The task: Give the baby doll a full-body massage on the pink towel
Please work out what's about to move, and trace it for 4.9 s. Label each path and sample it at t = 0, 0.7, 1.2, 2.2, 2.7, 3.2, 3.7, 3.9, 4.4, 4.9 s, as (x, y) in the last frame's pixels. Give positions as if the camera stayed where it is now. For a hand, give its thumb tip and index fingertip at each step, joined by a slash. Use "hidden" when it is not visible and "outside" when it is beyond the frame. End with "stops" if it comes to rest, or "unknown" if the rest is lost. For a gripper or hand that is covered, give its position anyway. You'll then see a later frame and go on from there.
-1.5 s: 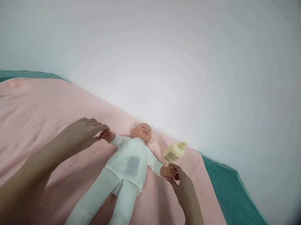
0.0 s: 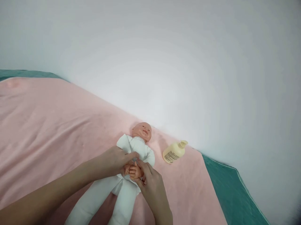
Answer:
right hand: (137, 175)/(135, 161) (175, 176)/(175, 169) unknown

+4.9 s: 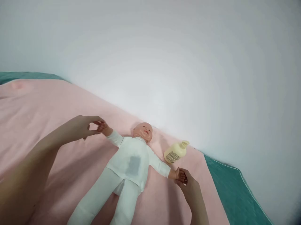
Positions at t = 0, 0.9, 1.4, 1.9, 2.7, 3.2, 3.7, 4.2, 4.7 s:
left hand: (101, 128)/(103, 125) (115, 147)/(122, 147) (124, 167)/(131, 166) (109, 140)/(115, 137) (98, 127)/(100, 123) (123, 165)/(136, 161) (123, 167)/(135, 164) (98, 127)/(99, 124) (99, 129)/(102, 123)
right hand: (177, 179)/(177, 170) (163, 170)/(165, 162) (139, 177)/(134, 170) (170, 172)/(171, 162) (176, 172)/(178, 165) (145, 173)/(145, 163) (142, 174)/(140, 166) (178, 179)/(176, 174) (177, 176)/(176, 169)

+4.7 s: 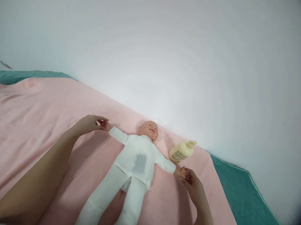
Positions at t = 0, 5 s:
left hand: (106, 127)/(109, 121) (102, 152)/(103, 141)
right hand: (184, 176)/(183, 169) (166, 190)/(173, 178)

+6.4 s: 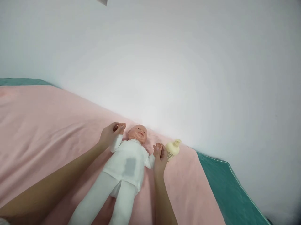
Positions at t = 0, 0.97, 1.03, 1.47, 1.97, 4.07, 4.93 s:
left hand: (123, 126)/(122, 126) (92, 170)/(93, 155) (92, 164)/(90, 148) (113, 125)/(110, 123) (127, 129)/(125, 133) unknown
right hand: (158, 147)/(159, 143) (146, 195)/(151, 183) (150, 190)/(155, 179) (159, 149)/(157, 145) (154, 138)/(150, 143) (150, 137)/(151, 136) (173, 167)/(170, 168)

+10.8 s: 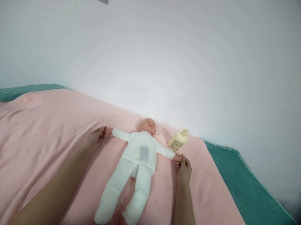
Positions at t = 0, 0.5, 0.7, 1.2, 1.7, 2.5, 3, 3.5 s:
left hand: (105, 127)/(107, 128) (104, 130)/(99, 124) (102, 134)/(95, 126) unknown
right hand: (182, 154)/(181, 156) (182, 154)/(181, 155) (182, 154)/(182, 155) (182, 154)/(182, 156) (183, 154)/(184, 154) (152, 163)/(146, 157) (178, 154)/(180, 152) (183, 155)/(180, 158)

